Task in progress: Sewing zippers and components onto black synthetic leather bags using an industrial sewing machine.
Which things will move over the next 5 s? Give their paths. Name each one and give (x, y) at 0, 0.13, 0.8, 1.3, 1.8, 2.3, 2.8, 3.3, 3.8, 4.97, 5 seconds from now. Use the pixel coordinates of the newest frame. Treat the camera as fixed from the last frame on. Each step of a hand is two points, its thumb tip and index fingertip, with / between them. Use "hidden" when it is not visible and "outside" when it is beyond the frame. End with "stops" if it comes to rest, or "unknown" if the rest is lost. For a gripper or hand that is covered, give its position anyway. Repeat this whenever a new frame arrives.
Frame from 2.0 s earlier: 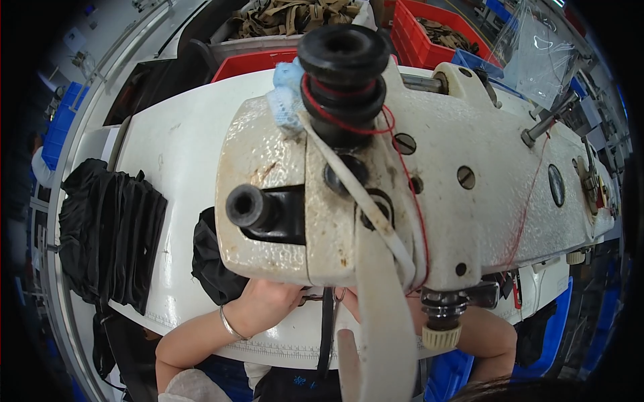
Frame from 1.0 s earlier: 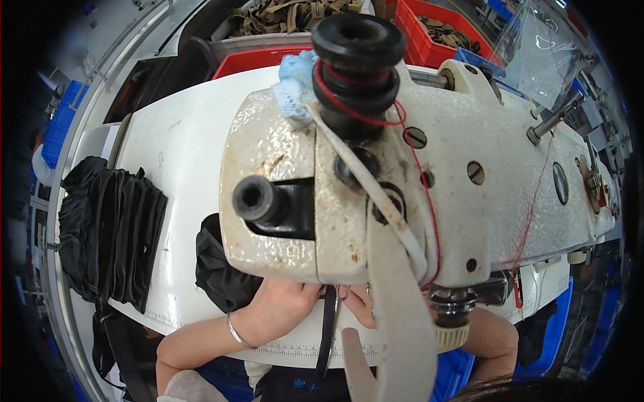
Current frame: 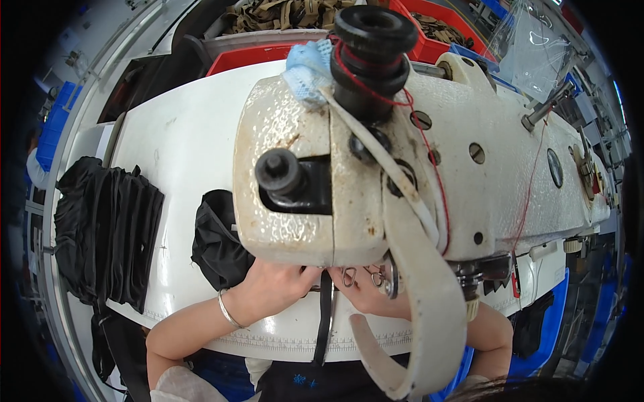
black fabric bag piece: (218, 244) (219, 250) (221, 250) (218, 245) (219, 245) (228, 232) (228, 232) (223, 234) (226, 236) (232, 285) (232, 285)
black zipper strip: (326, 310) (324, 313) (325, 311) (327, 307) (327, 309) (327, 299) (326, 297) (302, 292) (333, 301) (331, 319) (331, 319)
left hand: (305, 280)/(319, 263) (307, 279)/(319, 264) (314, 273)/(329, 259) (310, 275)/(322, 260) (312, 280)/(322, 264) (314, 263)/(328, 244) (306, 276)/(317, 255) (299, 258)/(302, 244) (295, 265)/(305, 246) (315, 302)/(328, 284) (314, 303)/(328, 285)
right hand: (345, 291)/(324, 271) (345, 288)/(325, 269) (353, 276)/(338, 265) (353, 287)/(342, 273) (351, 281)/(347, 273) (359, 282)/(348, 266) (374, 268)/(358, 253) (350, 280)/(342, 268) (348, 287)/(340, 279) (341, 307)/(328, 292) (341, 306)/(328, 293)

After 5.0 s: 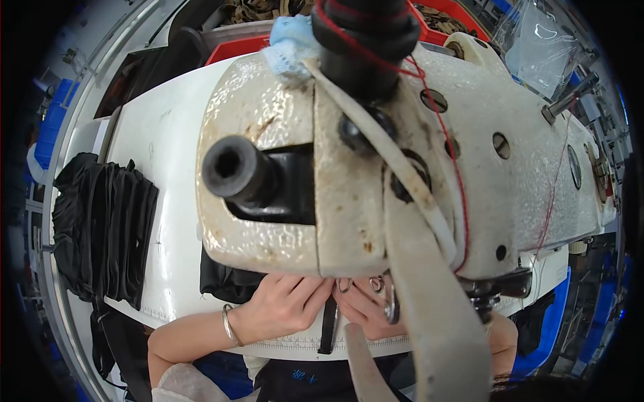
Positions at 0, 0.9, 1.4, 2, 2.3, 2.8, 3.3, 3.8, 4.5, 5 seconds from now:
black fabric bag piece: (227, 281) (274, 272) (268, 266) (279, 275) (279, 275) (283, 276) (282, 279) (254, 276) hidden hidden
black zipper strip: (329, 317) (335, 280) (332, 280) (337, 286) (336, 284) (338, 275) (338, 276) hidden hidden hidden
left hand: (312, 299)/(326, 282) (301, 347)/(299, 348) (232, 279)/(232, 277) (308, 352)/(317, 344) (297, 349)/(310, 337) (314, 349)/(323, 334) (315, 345)/(326, 331) (313, 299)/(327, 281) (299, 286)/(322, 270) (303, 287)/(322, 275)
right hand: (340, 304)/(326, 290) (354, 338)/(342, 324) (349, 335)/(340, 328) (353, 346)/(346, 336) (354, 344)/(346, 336) (358, 349)/(348, 331) (364, 349)/(349, 330) (359, 301)/(350, 289) (350, 284)/(345, 272) (349, 284)/(342, 268)

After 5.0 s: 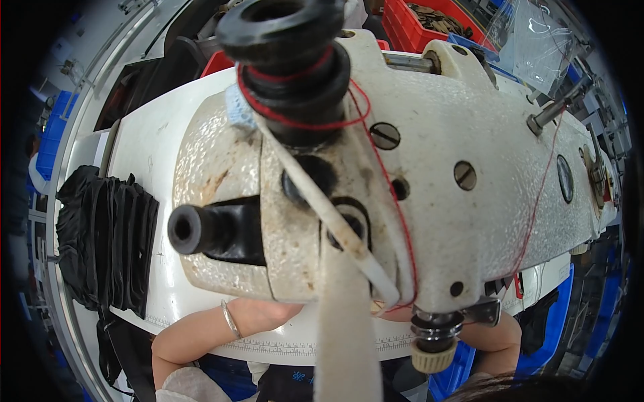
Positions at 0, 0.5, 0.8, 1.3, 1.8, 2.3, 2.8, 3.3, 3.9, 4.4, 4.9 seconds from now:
black fabric bag piece: hidden hidden (246, 279) (227, 203) (260, 170) (232, 304) (333, 366) (519, 381) (466, 346) (459, 330) hidden
black zipper strip: hidden hidden hidden hidden hidden hidden (333, 357) (526, 373) hidden hidden hidden
left hand: (301, 294)/(318, 283) (301, 298)/(320, 280) (305, 291)/(319, 277) (305, 282)/(317, 267) (303, 243)/(308, 221) (302, 319)/(293, 306) (265, 373)/(259, 363) (490, 358)/(514, 362) (459, 315)/(457, 316) (414, 395)/(438, 389) (125, 296)/(118, 292)
right hand: (346, 291)/(339, 275) (352, 279)/(350, 266) (348, 286)/(344, 272) (349, 289)/(340, 275) (365, 269)/(352, 260) (315, 328)/(315, 302) (409, 355)/(415, 354) (528, 389)/(540, 388) (456, 367)/(458, 368) (438, 339)/(450, 319) (405, 350)/(407, 341)

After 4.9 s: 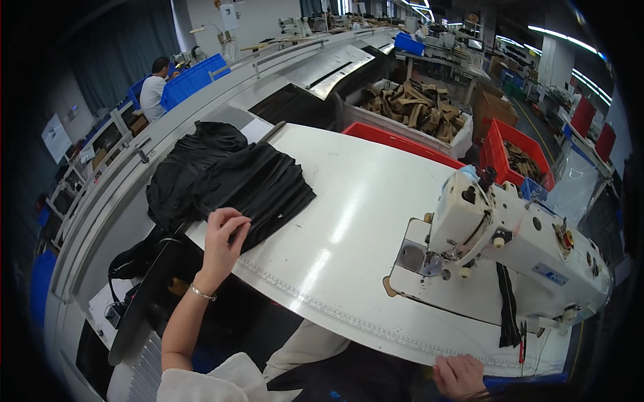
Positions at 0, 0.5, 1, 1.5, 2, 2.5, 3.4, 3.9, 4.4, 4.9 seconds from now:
black fabric bag piece with reflective stripe: (247, 191) (230, 185) (310, 111) (355, 251) (361, 269) (349, 283) (390, 280) (396, 261) stops
left hand: (247, 228)/(244, 221) (202, 199)/(202, 196) (216, 227)/(214, 200) (298, 236)/(304, 233) (368, 255)/(376, 237) (386, 242)/(395, 235) (414, 239)/(425, 230) (394, 260)/(402, 255) (490, 284)/(499, 275) (497, 276)/(497, 267)
right hand: (434, 370)/(440, 361) (228, 223)/(231, 208) (356, 108)/(349, 106) (334, 306)/(331, 292) (340, 344)/(328, 327) (353, 323)/(348, 298) (396, 310)/(394, 291) (494, 284)/(500, 270) (498, 277)/(504, 266) (520, 356)/(536, 322)

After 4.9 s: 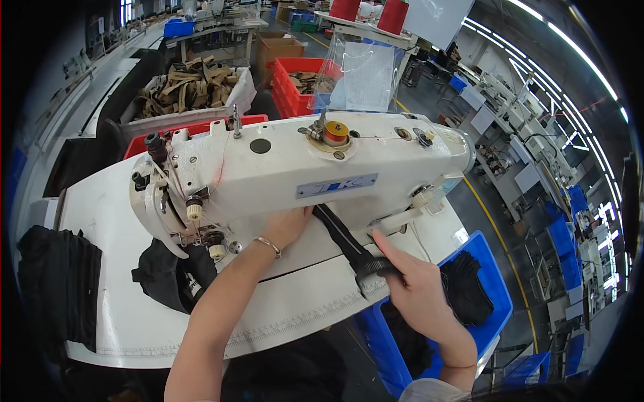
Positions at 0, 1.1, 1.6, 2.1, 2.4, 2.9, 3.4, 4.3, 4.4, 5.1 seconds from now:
black fabric bag piece with reflective stripe: (176, 276) (176, 276) (176, 276) (176, 276) (176, 276) (151, 246) (141, 254) stops
black zipper strip: (370, 267) (219, 368) (219, 363) (237, 385) (255, 344) (232, 309) (242, 321) (238, 331) stops
left hand: (311, 206)/(307, 197) (219, 376)/(210, 365) (148, 368)/(144, 357) (216, 401)/(212, 395) (225, 333)/(226, 317) (194, 282)/(192, 271) (204, 302)/(212, 285) stops
right hand: (386, 275)/(372, 236) (233, 373)/(222, 361) (330, 338)/(323, 332) (257, 391)/(243, 366) (260, 351)/(248, 330) (246, 284)/(228, 270) (248, 302)/(233, 288) stops

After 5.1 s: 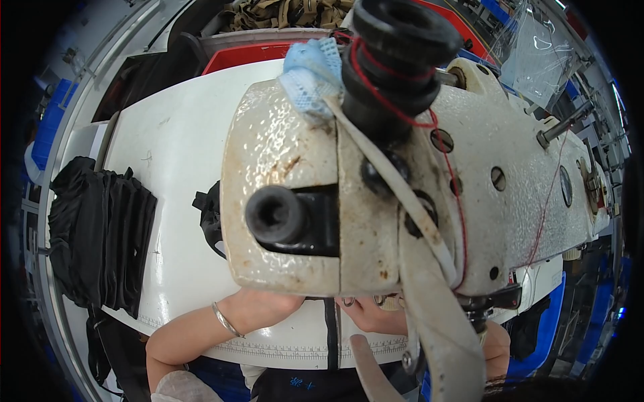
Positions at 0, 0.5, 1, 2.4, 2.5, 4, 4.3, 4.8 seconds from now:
black fabric bag piece with reflective stripe: (210, 219) (215, 233) (216, 215) (235, 225) (235, 224) (240, 290) (218, 260) (270, 266)
black zipper strip: (332, 328) (332, 324) (333, 321) (334, 316) (333, 316) (332, 332) (330, 320) (334, 303)
left hand: (303, 289)/(320, 272) (306, 298)/(321, 280) (308, 278)/(324, 261) (295, 293)/(296, 282) (297, 291)/(296, 282) (312, 313)/(323, 297) (306, 282)/(316, 272) (291, 338)/(292, 331)
right hand: (353, 290)/(341, 276) (357, 292)/(347, 275) (346, 296)/(333, 277) (346, 287)/(336, 281) (347, 289)/(338, 282) (346, 319)/(345, 307) (338, 302)/(334, 287) (339, 360)/(322, 340)

